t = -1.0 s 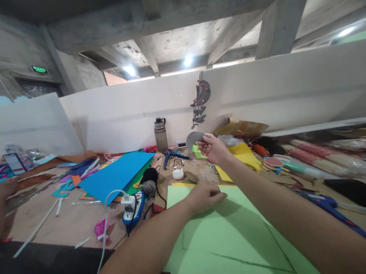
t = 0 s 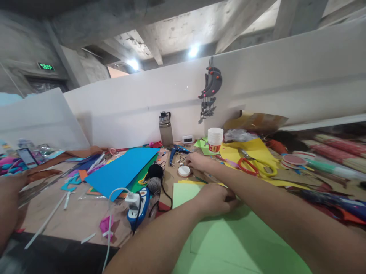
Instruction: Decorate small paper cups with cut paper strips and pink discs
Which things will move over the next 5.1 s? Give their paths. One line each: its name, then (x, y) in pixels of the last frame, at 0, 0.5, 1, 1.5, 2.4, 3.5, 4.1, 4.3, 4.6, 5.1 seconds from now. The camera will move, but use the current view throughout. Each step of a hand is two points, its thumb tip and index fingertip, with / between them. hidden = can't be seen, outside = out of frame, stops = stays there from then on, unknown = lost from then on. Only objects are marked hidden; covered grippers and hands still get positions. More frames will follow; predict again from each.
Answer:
shallow white cup bottom: (184, 171) (184, 171) (184, 171) (183, 170) (205, 160) (206, 163) (197, 160) (196, 160) (199, 160) (196, 161)
left hand: (242, 203)/(233, 207) (238, 203)/(236, 200) (241, 202)/(234, 204) (239, 203)/(232, 205) (212, 166)/(199, 153) (216, 171)/(206, 152) (201, 159)/(199, 157) (205, 162)/(196, 155) (202, 160)/(197, 155) (199, 159)/(195, 158)

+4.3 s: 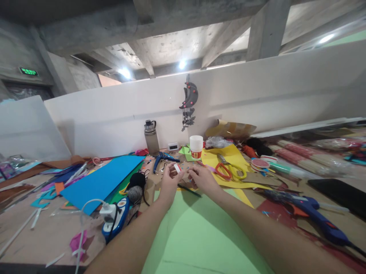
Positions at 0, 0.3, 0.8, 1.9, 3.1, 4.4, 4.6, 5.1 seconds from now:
shallow white cup bottom: (176, 168) (179, 168) (176, 169) (180, 169) hidden (172, 157) (180, 165) (187, 173)
light green sheet with pencil lines: (197, 236) (197, 236) (197, 236) (197, 236) (197, 236) (202, 228) stops
left hand: (184, 170)/(177, 163) (181, 168)/(178, 163) (178, 167)/(176, 166) (183, 169)/(183, 168) (165, 148)/(170, 153) (183, 154)/(179, 158) (188, 164)/(184, 165) (196, 175)/(191, 173)
right hand: (188, 171)/(186, 174) (188, 172)/(185, 175) (182, 177)/(179, 176) (186, 176)/(183, 177) (190, 177)/(185, 173) outside/(177, 239) outside/(179, 239) outside/(175, 230)

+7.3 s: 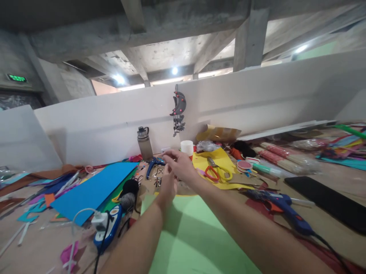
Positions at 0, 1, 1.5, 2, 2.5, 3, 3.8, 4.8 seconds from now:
shallow white cup bottom: hidden (181, 172) (173, 168) (160, 162) (163, 162) (169, 165) (169, 165) (172, 168)
red and white paper cup: (187, 148) (185, 149) (176, 135) (173, 156) (171, 159) (178, 162) (177, 161) (180, 163)
left hand: (173, 160)/(174, 159) (176, 167)/(182, 170) (177, 168)/(176, 164) (165, 163)/(160, 157) (169, 166)/(163, 156) (176, 171)/(169, 158) (177, 169)/(169, 159) (178, 171)/(173, 160)
right hand: (165, 155)/(162, 155) (182, 148)/(183, 144) (184, 133)/(181, 133) (183, 157)/(179, 154) (181, 162)/(178, 160) (180, 160)/(179, 160) (182, 159)/(182, 160) (182, 159)/(183, 158)

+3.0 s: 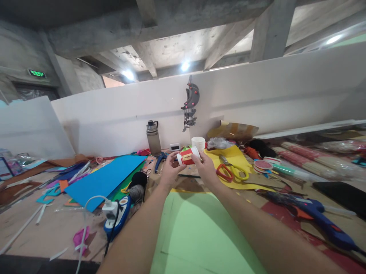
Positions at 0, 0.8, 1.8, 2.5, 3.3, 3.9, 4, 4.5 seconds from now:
shallow white cup bottom: (179, 159) (179, 159) (183, 162) (189, 166) (193, 170) (187, 161) stops
red and white paper cup: (189, 156) (188, 155) (191, 157) (198, 152) (200, 152) stops
left hand: (187, 166)/(179, 152) (188, 163)/(179, 152) (189, 165)/(184, 155) (193, 166)/(191, 165) (198, 178)/(194, 164) (181, 158)/(189, 160) (179, 158)/(190, 161) (183, 163)/(185, 152)
right hand: (192, 154)/(190, 154) (194, 153)/(193, 154) (193, 153)/(195, 153) (208, 147)/(205, 155) (210, 148)/(205, 155) (210, 147)/(207, 155) (210, 148)/(207, 155) (207, 150)/(205, 156)

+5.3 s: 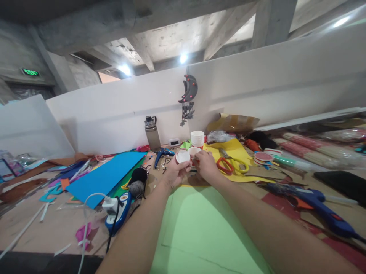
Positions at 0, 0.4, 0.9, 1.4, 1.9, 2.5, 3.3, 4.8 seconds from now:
shallow white cup bottom: (183, 157) (190, 165) (193, 166) (194, 172) (189, 163) (184, 155) (183, 155) (179, 153)
left hand: (192, 163)/(188, 150) (197, 170)/(196, 163) (199, 172)/(197, 163) (195, 181)/(195, 167) (195, 170)/(194, 161) (188, 161)/(187, 150) (181, 155)/(185, 149) (177, 153)/(177, 145)
right hand: (194, 159)/(193, 162) (198, 151)/(197, 148) (198, 152)/(197, 150) (197, 159)/(195, 158) (195, 153)/(193, 150) (189, 155)/(187, 153) (190, 153)/(186, 147) (188, 156)/(181, 156)

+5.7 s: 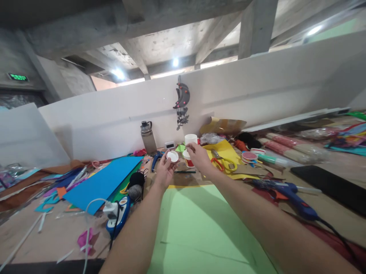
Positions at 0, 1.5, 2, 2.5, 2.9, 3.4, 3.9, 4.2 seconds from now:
shallow white cup bottom: (172, 157) (175, 157) (171, 155) (167, 154) (159, 153) stops
red and yellow scissors: hidden (218, 153) (201, 146) (192, 158) (185, 168) (182, 173) stops
left hand: (171, 157)/(169, 150) (174, 158)/(172, 150) (170, 156)/(169, 150) (164, 154)/(166, 152) (156, 153)/(157, 148) (154, 154)/(156, 148) (157, 155)/(156, 149) (158, 156)/(156, 148)
right hand: (190, 148)/(185, 147) (214, 155)/(217, 152) (192, 144)/(194, 138) unknown

